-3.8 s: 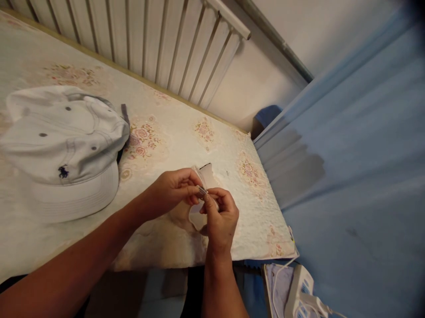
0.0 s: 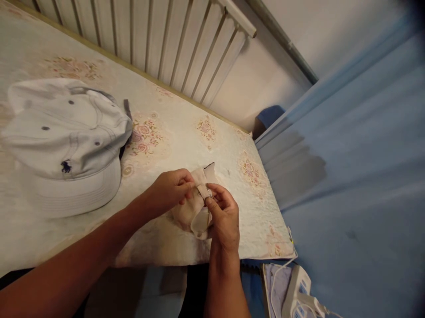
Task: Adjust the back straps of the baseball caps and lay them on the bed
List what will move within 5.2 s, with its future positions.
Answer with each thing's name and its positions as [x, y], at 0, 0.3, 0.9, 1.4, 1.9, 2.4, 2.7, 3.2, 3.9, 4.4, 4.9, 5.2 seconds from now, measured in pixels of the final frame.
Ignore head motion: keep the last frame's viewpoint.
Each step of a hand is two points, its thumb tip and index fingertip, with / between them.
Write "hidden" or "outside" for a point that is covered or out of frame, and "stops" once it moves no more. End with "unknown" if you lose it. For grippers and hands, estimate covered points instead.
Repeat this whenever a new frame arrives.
beige baseball cap: [195, 205] [195, 205] [194, 209] [188, 192] [186, 186] [186, 184] stops
left hand: [197, 185]/[193, 190] [198, 191]/[194, 196] [194, 190]/[195, 195] [178, 180]/[177, 185] [195, 205]/[194, 208] [193, 195]/[201, 191] [193, 195]/[198, 193] [192, 193]/[194, 190] [192, 195]/[192, 190] stops
right hand: [206, 198]/[207, 186] [205, 200]/[204, 185] [198, 208]/[196, 197] [204, 210]/[198, 205] [202, 195]/[201, 199] [198, 197]/[198, 198] [195, 197]/[196, 200] [192, 202]/[193, 194] [194, 203]/[192, 193] [198, 199]/[193, 195] [200, 197]/[194, 195] [200, 196]/[194, 195]

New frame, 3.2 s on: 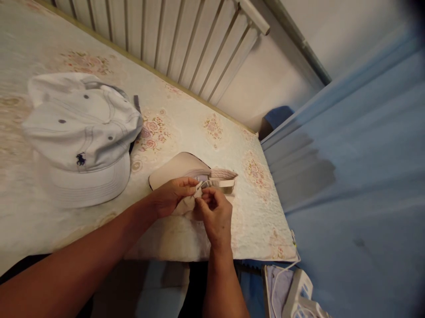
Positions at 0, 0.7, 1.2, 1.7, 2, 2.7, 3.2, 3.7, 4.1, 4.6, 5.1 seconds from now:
left hand: [199, 190]/[202, 187] [199, 192]/[199, 188] [199, 193]/[200, 189] [200, 193]/[200, 190] [199, 193]/[199, 191] [199, 195]/[198, 189] [202, 192]/[198, 188] [200, 191]/[197, 190] [199, 192]/[198, 192] [201, 193]/[198, 192] [197, 193]/[193, 192]
right hand: [199, 199]/[200, 192] [201, 200]/[200, 190] [205, 196]/[201, 193] [207, 195]/[201, 193] [207, 194]/[201, 193] [206, 194]/[200, 196] [205, 194]/[203, 193] [204, 195]/[205, 194] [202, 195]/[206, 193] [201, 194]/[207, 186] [203, 194]/[204, 183]

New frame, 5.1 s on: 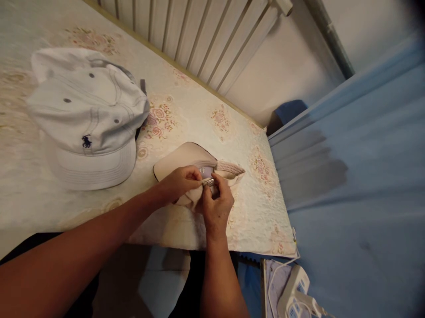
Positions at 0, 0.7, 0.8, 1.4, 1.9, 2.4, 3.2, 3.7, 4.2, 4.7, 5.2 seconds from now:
left hand: [203, 184]/[199, 183] [203, 185]/[202, 183] [202, 185]/[201, 183] [204, 182]/[202, 181] [209, 187]/[204, 188] [208, 186]/[205, 188] [207, 182]/[208, 177] [210, 181]/[206, 181] [210, 190]/[205, 193] [211, 195]/[198, 199] [212, 197]/[201, 203]
right hand: [208, 186]/[210, 174] [208, 191]/[212, 183] [208, 191]/[211, 183] [208, 191]/[211, 181] [215, 188]/[219, 179] [215, 187]/[218, 177] [212, 191]/[214, 176] [213, 188]/[215, 179] [217, 186]/[221, 175] [217, 189]/[222, 175] [216, 190]/[218, 180]

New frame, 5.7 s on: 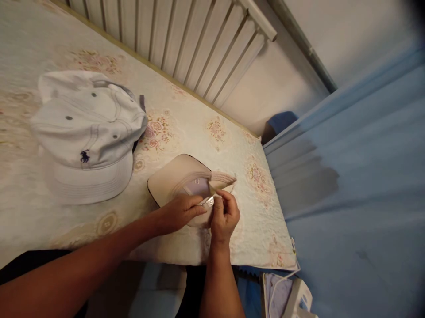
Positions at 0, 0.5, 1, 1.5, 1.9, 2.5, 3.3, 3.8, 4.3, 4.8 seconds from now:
beige baseball cap: [192, 185] [193, 186] [193, 190] [193, 190] [193, 189] [192, 190] [191, 190] [191, 190] [206, 184] [194, 174]
left hand: [206, 208]/[193, 214] [199, 199]/[190, 207] [178, 191]/[178, 169] [178, 183]/[176, 167] [175, 183]/[174, 170] [174, 188]/[175, 176] [173, 198]/[179, 200] [162, 211]/[179, 210] [187, 193]/[187, 196] [179, 164]/[190, 163]
right hand: [218, 197]/[215, 192] [219, 197]/[215, 192] [216, 198]/[212, 193] [216, 199]/[212, 194] [219, 199]/[215, 194] [218, 198]/[214, 194] [223, 197]/[220, 193] [230, 198]/[227, 194] [249, 204]/[252, 202] [220, 190]/[213, 188]

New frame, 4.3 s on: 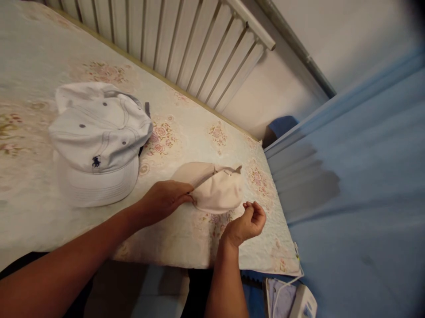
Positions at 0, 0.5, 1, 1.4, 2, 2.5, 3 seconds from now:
beige baseball cap: [209, 187] [198, 178] [196, 182] [200, 197] [199, 202] [196, 203] [192, 211]
left hand: [192, 196]/[191, 199] [184, 169]/[194, 167] [182, 169]/[196, 174] [188, 179]/[200, 183] [187, 186]/[199, 177] [171, 162]/[192, 164] [167, 162]/[189, 162]
right hand: [251, 208]/[254, 205] [222, 193]/[216, 192] [218, 200]/[216, 191] [224, 199]/[222, 193] [224, 202]/[222, 195] [225, 198]/[221, 194] [220, 200]/[215, 196]

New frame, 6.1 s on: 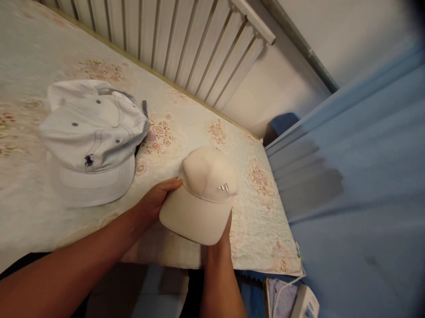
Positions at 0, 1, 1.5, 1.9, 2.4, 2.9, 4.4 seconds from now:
beige baseball cap: [202, 193] [195, 200] [196, 205] [191, 202] [179, 188] [183, 192] [234, 167]
left hand: [186, 185]/[193, 178] [174, 170]/[191, 173] [173, 170]/[191, 172] [174, 170]/[182, 161] [157, 157]/[165, 147] [164, 158]/[178, 153] [183, 182]/[185, 181]

